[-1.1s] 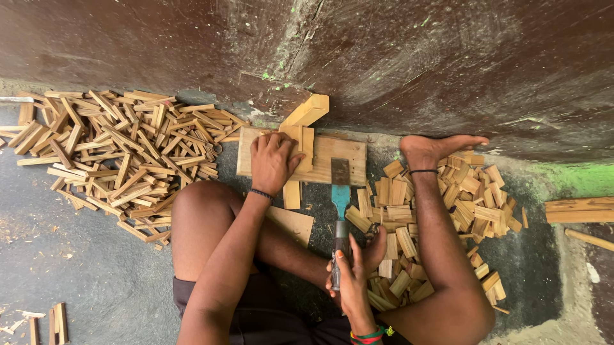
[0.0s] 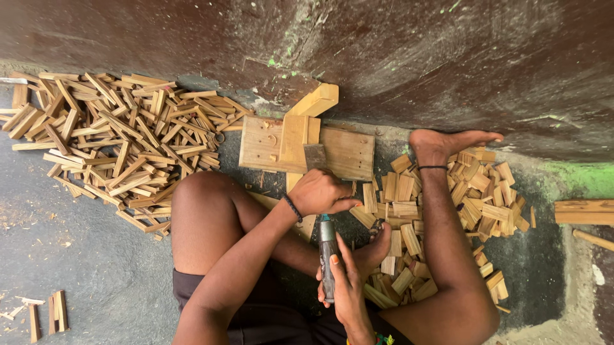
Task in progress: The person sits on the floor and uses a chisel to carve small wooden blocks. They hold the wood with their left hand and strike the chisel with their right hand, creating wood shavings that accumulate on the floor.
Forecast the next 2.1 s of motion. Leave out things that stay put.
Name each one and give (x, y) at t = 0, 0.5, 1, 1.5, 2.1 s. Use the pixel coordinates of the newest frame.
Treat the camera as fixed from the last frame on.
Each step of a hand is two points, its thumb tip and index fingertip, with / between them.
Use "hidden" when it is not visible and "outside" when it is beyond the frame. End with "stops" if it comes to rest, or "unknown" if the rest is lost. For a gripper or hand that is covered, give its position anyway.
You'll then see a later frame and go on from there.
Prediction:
chisel with teal neck and grey handle: (325, 224) (324, 221) (319, 213) (310, 194) (314, 193)
left hand: (358, 205)/(342, 198) (355, 197)/(331, 195) (351, 191)/(331, 187) (345, 173)/(321, 167) (349, 167)/(331, 165)
right hand: (335, 257)/(337, 234) (332, 255)/(336, 232) (316, 247)/(325, 224) (307, 228)/(318, 206) (309, 230)/(317, 212)

